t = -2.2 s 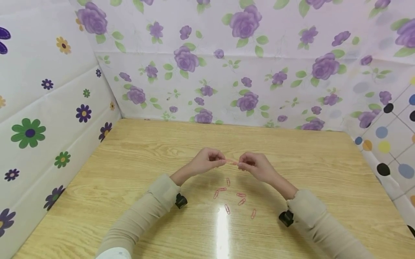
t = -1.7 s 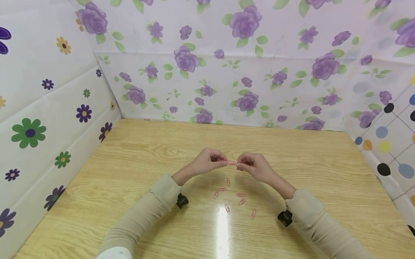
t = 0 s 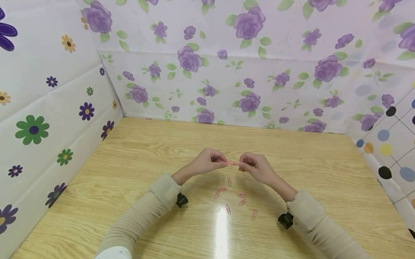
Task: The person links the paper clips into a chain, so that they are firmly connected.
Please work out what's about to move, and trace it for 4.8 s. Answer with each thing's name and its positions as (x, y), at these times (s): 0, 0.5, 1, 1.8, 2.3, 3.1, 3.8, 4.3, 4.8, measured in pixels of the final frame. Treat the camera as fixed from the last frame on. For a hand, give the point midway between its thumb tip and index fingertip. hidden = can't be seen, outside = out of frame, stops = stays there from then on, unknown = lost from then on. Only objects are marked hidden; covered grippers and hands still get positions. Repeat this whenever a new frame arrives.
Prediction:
pink paper clip: (237, 164) (234, 163) (232, 164) (229, 161) stops
pink paper clip: (242, 195) (242, 195) (242, 195) (242, 195) (242, 195) (242, 195) (242, 195) (245, 191) (245, 173)
right hand: (236, 164) (235, 164) (232, 165) (238, 174) (241, 185) (241, 193) (242, 192) (242, 187) (243, 172)

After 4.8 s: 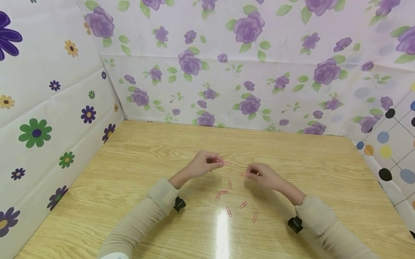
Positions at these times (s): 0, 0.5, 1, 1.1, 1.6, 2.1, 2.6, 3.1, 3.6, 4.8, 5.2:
pink paper clip: (246, 175) (244, 168) (236, 164) (235, 164) (231, 164) stops
right hand: (243, 174) (242, 169) (236, 164) (235, 164) (230, 164) (232, 166) (233, 167) (232, 170) (232, 171) (242, 199) (242, 204)

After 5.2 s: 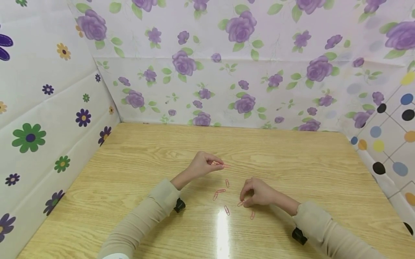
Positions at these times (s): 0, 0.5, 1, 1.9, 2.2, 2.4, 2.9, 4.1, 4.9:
pink paper clip chain: (222, 165) (222, 166) (216, 169) stops
pink paper clip: (241, 203) (241, 204) (242, 193) (240, 174) (241, 172) (240, 172) (243, 165) (228, 164) (228, 164)
right hand: (239, 202) (240, 202) (240, 191) (238, 172) (238, 169) (237, 171) (239, 165) (228, 162) (228, 164)

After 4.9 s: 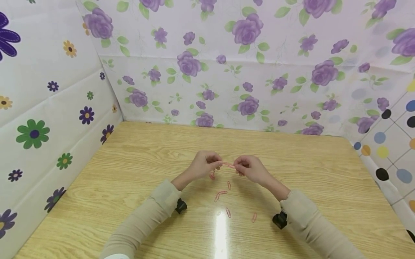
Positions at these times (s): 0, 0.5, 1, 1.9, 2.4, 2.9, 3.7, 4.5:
pink paper clip chain: (217, 170) (216, 173) (215, 174) (212, 176) stops
right hand: (231, 165) (232, 164) (231, 163) (243, 178) (246, 198) (248, 212) (252, 216) (251, 211)

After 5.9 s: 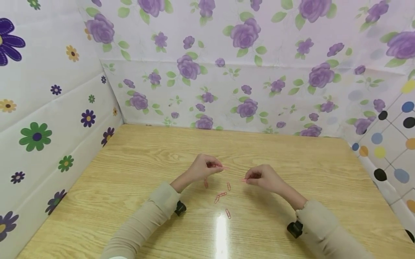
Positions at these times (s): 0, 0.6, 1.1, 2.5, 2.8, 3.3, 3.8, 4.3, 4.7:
pink paper clip: (245, 181) (239, 170) (233, 167) (230, 168) stops
right hand: (242, 180) (239, 171) (232, 167) (230, 167) (230, 166) (231, 165) (231, 165) (231, 168) (228, 181)

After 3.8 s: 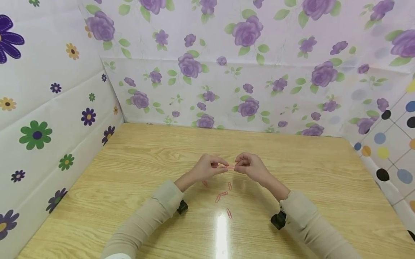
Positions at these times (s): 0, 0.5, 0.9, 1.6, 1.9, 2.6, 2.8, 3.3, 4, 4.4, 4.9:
pink paper clip: (230, 186) (230, 186) (230, 186) (230, 186) (230, 186) (232, 187) (235, 186) (238, 182) (241, 177) (244, 174) (244, 169)
right hand: (232, 164) (233, 168) (229, 181) (227, 185) (226, 184) (228, 185) (230, 184) (235, 181) (237, 177) (239, 174) (241, 170)

